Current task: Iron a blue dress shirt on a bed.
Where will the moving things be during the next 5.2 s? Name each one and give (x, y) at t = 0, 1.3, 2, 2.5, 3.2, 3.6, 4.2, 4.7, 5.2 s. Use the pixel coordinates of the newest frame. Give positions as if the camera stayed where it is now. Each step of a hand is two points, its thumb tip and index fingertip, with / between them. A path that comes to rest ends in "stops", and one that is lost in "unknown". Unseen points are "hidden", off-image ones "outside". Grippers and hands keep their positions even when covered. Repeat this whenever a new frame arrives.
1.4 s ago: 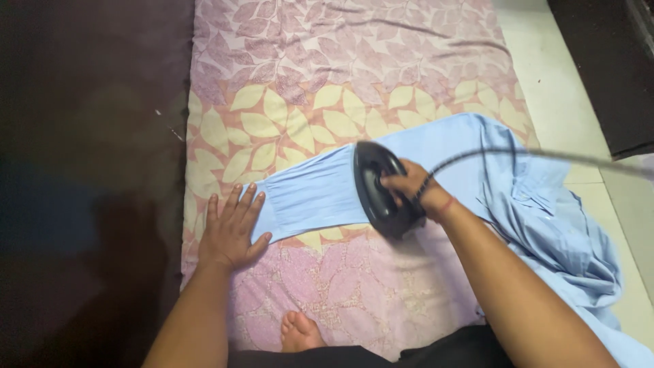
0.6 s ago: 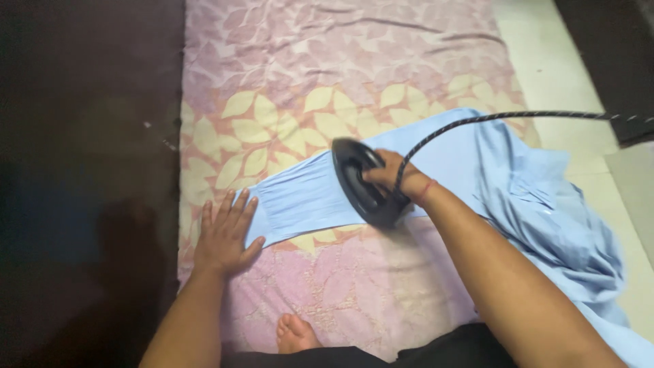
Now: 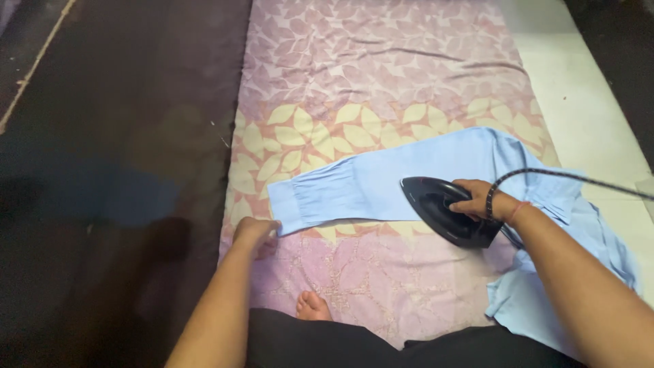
black corded iron: (452, 211) (452, 200) (394, 202) (352, 206) (338, 208) (354, 205) (342, 200) (326, 203) (310, 212)
left hand: (280, 225)/(274, 236) (278, 223)/(281, 226) (277, 228)/(272, 224) (275, 225)/(273, 221) (281, 216)/(280, 225) stops
right hand: (451, 211)/(448, 202) (459, 202)/(451, 195) (407, 205)/(394, 196) (365, 209)/(354, 203) (352, 211)/(339, 204) (367, 207)/(353, 199) (348, 203)/(337, 191) (324, 205)/(324, 197) (300, 207)/(306, 199)

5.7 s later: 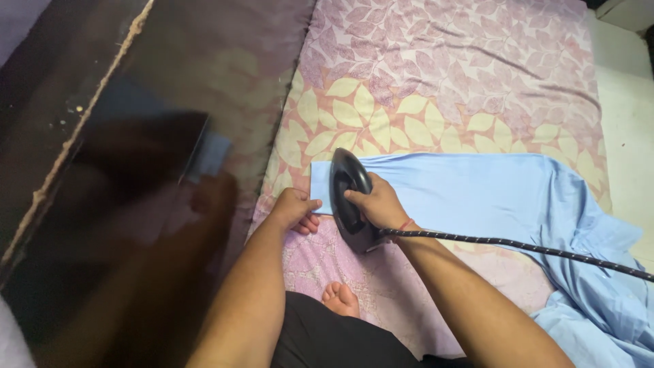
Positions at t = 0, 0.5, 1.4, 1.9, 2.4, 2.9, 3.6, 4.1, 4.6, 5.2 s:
black corded iron: (355, 201) (345, 201) (338, 207) (335, 205) (341, 208) (347, 205) (381, 240) (377, 222) (369, 203) (388, 203)
left hand: (320, 203)/(318, 211) (301, 194)/(302, 207) (287, 156)/(293, 169) (289, 156)/(294, 169) (298, 160)/(299, 170) (307, 171)/(300, 181) (325, 181)/(325, 170) (325, 221)/(320, 182) (320, 216)/(326, 184) (320, 218)/(323, 183)
right hand: (347, 193)/(353, 185) (337, 191)/(340, 185) (328, 199)/(329, 193) (323, 192)/(327, 190) (328, 198)/(333, 194) (333, 193)/(339, 190) (370, 236)/(369, 223) (367, 216)/(369, 211) (359, 195)/(362, 194) (381, 201)/(378, 191)

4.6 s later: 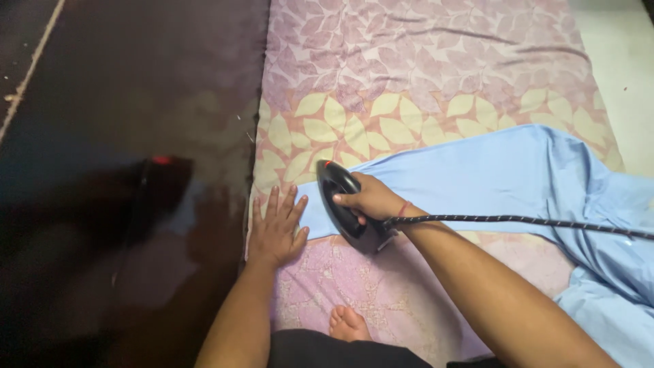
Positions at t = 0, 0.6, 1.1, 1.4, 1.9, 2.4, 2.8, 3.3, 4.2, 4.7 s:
black corded iron: (349, 208) (368, 204) (443, 179) (386, 182) (377, 177) (412, 163) (457, 151) (403, 166) (359, 213) (349, 221)
right hand: (337, 202)/(341, 200) (359, 203)/(356, 193) (450, 189)/(451, 182) (393, 188)/(389, 176) (381, 183)/(371, 170) (413, 171)/(406, 159) (460, 160)/(459, 153) (411, 174)/(411, 169) (349, 193)/(358, 208) (336, 207)/(342, 211)

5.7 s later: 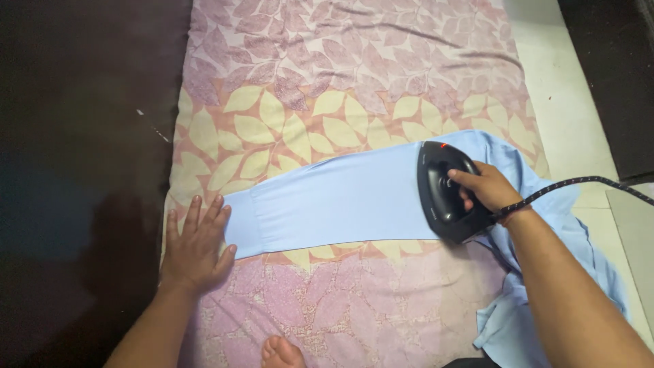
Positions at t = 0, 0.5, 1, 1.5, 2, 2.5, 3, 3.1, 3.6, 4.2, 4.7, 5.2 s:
black corded iron: (451, 192) (475, 180) (484, 160) (483, 146) (468, 154) (447, 178) (413, 217) (412, 217) (404, 167) (371, 222) (353, 192) (356, 199)
right hand: (450, 173)/(455, 183) (478, 156)/(483, 167) (488, 134)/(491, 145) (489, 116)/(489, 127) (477, 122)/(475, 137) (456, 148)/(452, 161) (417, 190)/(416, 202) (413, 191)/(414, 203) (408, 135)/(407, 149) (371, 195)/(371, 207) (349, 164)/(353, 177) (351, 175)/(357, 186)

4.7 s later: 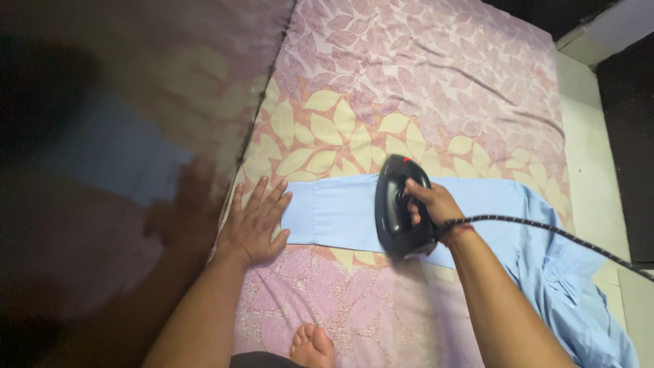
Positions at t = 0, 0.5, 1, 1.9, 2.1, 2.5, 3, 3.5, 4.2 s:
black corded iron: (405, 206) (405, 214) (401, 233) (372, 228) (356, 203) (353, 233) (347, 229) (454, 257) (510, 269)
right hand: (409, 180)/(407, 194) (407, 190)/(408, 203) (404, 215)/(402, 224) (371, 210)/(371, 219) (353, 182)/(355, 195) (346, 216)/(348, 225) (341, 210)/(344, 216) (454, 238)/(453, 246) (524, 248)/(518, 260)

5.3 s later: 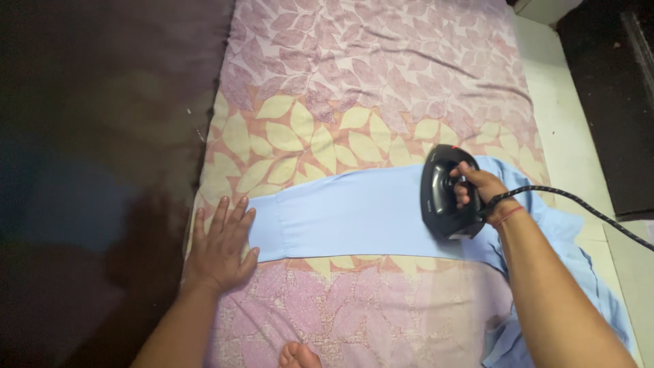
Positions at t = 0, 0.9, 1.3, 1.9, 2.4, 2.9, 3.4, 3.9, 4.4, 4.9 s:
black corded iron: (451, 192) (378, 227) (348, 230) (304, 225) (342, 249) (480, 256) (485, 185) (417, 294) (631, 349) outside
left hand: (254, 249)/(250, 208) (253, 250)/(248, 208) (253, 249)/(247, 208) (254, 247)/(245, 205) (253, 250)/(247, 205) (255, 248)/(249, 205) (253, 248)/(248, 205) (299, 223)/(272, 202) (352, 228)/(333, 191) (292, 204)/(276, 185)
right hand: (464, 163)/(455, 175) (381, 201)/(375, 211) (345, 204)/(343, 216) (295, 205)/(300, 215) (328, 235)/(336, 236) (484, 231)/(484, 243) (497, 156)/(491, 169) (409, 272)/(407, 275) (636, 338)/(626, 337) outside

